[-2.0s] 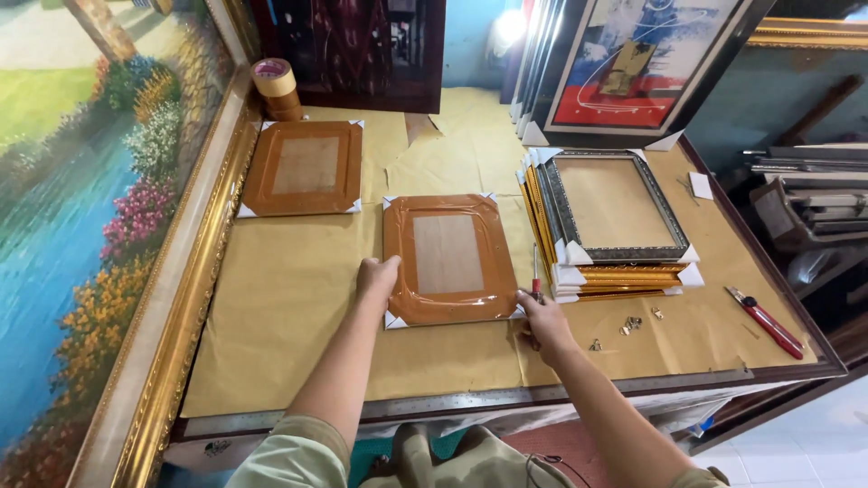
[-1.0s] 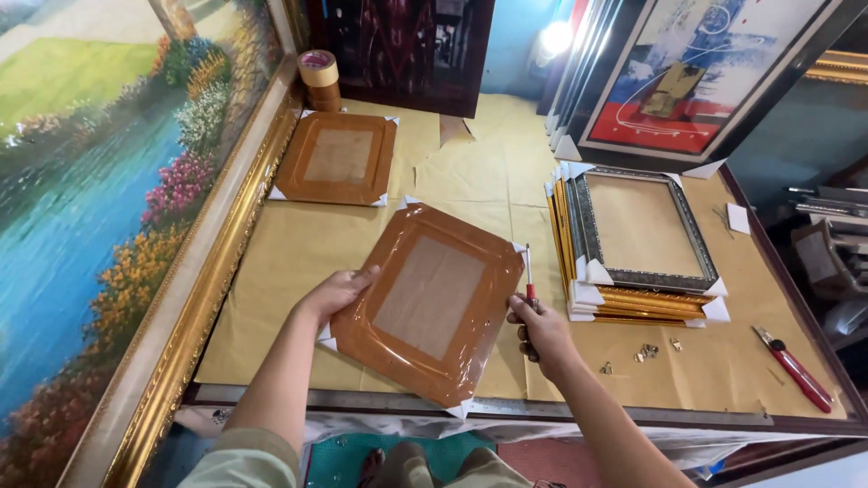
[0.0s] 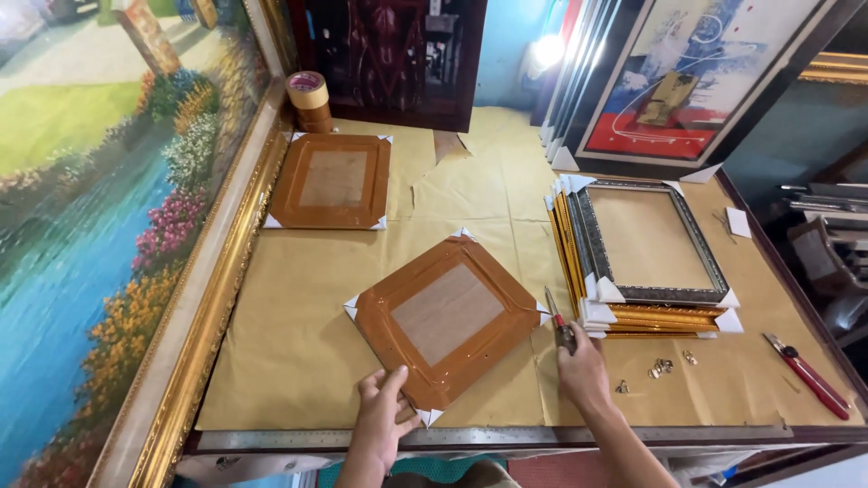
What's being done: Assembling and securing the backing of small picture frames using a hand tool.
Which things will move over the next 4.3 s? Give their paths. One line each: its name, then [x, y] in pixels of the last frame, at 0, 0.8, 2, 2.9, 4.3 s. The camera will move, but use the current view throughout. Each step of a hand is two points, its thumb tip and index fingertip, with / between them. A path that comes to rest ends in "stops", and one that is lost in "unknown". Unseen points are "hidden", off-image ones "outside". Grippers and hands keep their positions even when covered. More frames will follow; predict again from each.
picture frame with brown-taped backing: [445, 320] [401, 276] [334, 168] stops
left hand: [401, 366]/[389, 371] [344, 332]/[357, 351] [307, 216]/[305, 218] [323, 326]/[314, 302] [487, 332]/[474, 323]
right hand: [562, 345]/[570, 325] [528, 345]/[534, 319] [382, 195]/[378, 188] [429, 324]/[425, 307] [732, 338]/[725, 326]

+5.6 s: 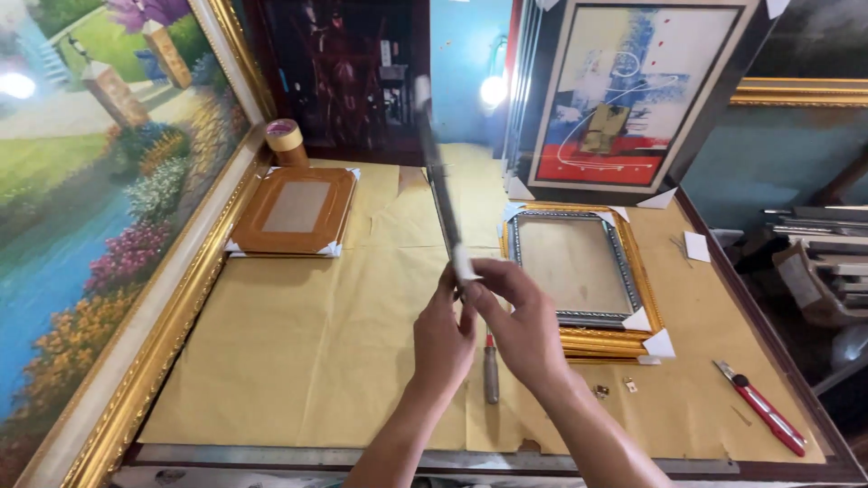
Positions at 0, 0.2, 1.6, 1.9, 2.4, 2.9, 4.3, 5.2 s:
black picture frame with brown-taped backing: [442, 190] [389, 256] [410, 310] stops
screwdriver with red and grey handle: [491, 366] [491, 366] [470, 341] [449, 339] [410, 334] [410, 338] [406, 347] [413, 354]
left hand: [470, 306]/[454, 274] [389, 307]/[378, 297] [399, 375]/[400, 369] [386, 395]/[391, 362] [381, 394]/[391, 362] [382, 393]/[391, 363] [388, 398]/[396, 366] [387, 403]/[397, 371]
right hand: [473, 284]/[474, 265] [449, 310]/[460, 288] [460, 363]/[480, 341] [441, 335]/[455, 318] [395, 337]/[402, 316] [391, 344]/[396, 323] [392, 342]/[412, 332] [397, 352]/[412, 336]

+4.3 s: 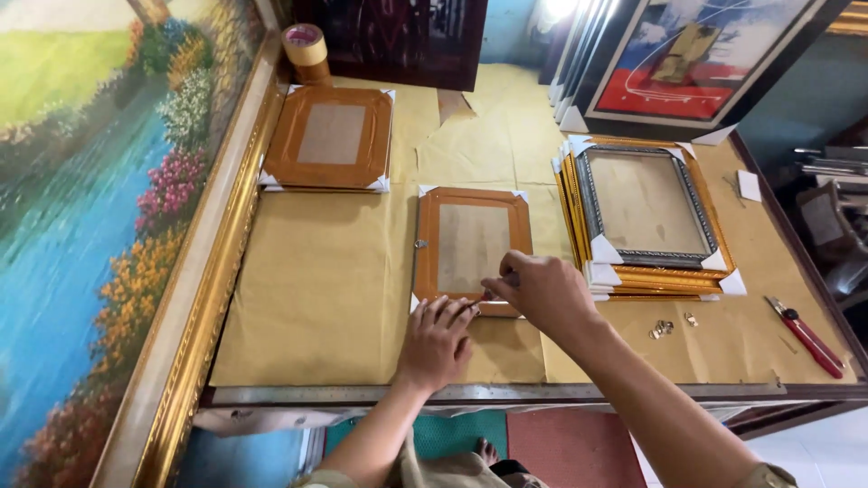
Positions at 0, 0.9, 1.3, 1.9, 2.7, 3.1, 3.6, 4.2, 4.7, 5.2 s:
right hand: [492, 288]/[510, 277] [503, 298]/[517, 283] [502, 295]/[513, 279] [491, 292]/[502, 278] [490, 295]/[499, 278] [487, 291]/[496, 275] [485, 290]/[497, 272] [481, 281]/[514, 281] [485, 299]/[490, 291] [476, 303]/[486, 212]

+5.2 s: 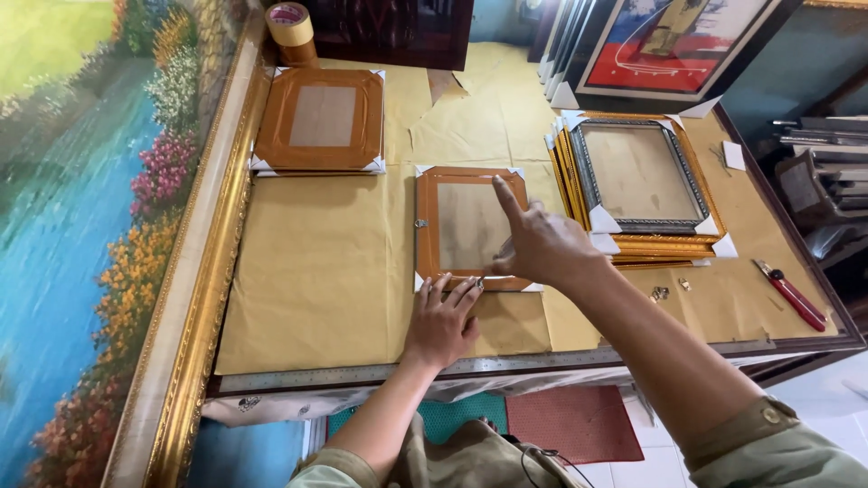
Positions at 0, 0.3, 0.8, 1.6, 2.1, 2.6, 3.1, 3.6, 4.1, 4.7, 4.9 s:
right hand: [490, 272]/[496, 182] [507, 251]/[521, 249] [508, 250]/[488, 256] [498, 259]/[494, 264] [484, 224]/[525, 227] [492, 267]/[491, 274] [473, 236]/[507, 248] [492, 259]/[485, 265] [499, 258]/[509, 252] [486, 278]/[462, 202] [474, 239]/[505, 246]

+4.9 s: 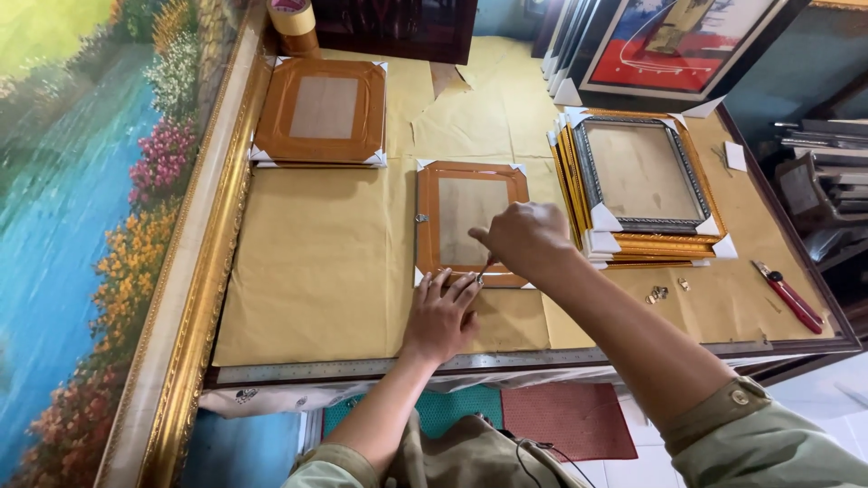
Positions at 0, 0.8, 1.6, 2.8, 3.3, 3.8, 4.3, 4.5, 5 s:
right hand: [476, 235]/[506, 242] [476, 257]/[485, 191] [487, 254]/[472, 243] [484, 224]/[517, 218] [502, 250]/[497, 249] [470, 237]/[491, 220] [493, 257]/[491, 267] [489, 260]/[462, 251] [506, 245]/[506, 239]

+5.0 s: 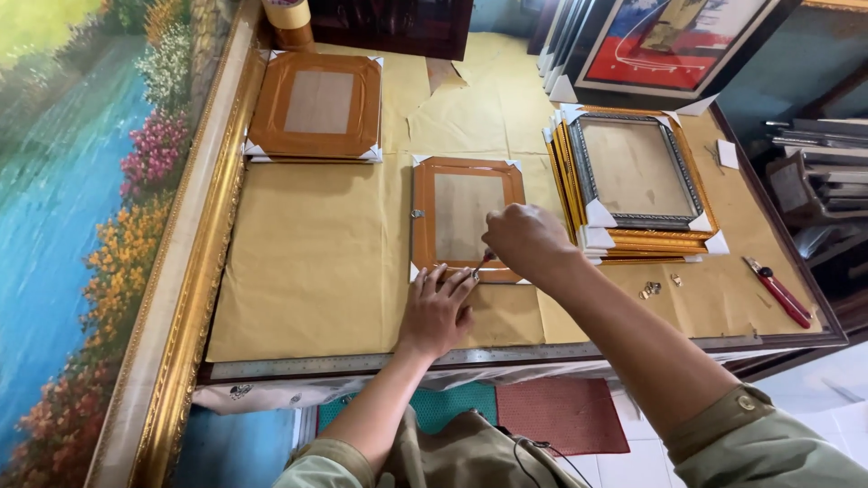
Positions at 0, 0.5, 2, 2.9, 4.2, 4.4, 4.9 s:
right hand: [502, 241]/[502, 235] [491, 252]/[461, 208] [483, 247]/[497, 245] [501, 244]/[508, 244] [502, 252]/[500, 256] [507, 249]/[470, 244] [494, 246]/[499, 244]

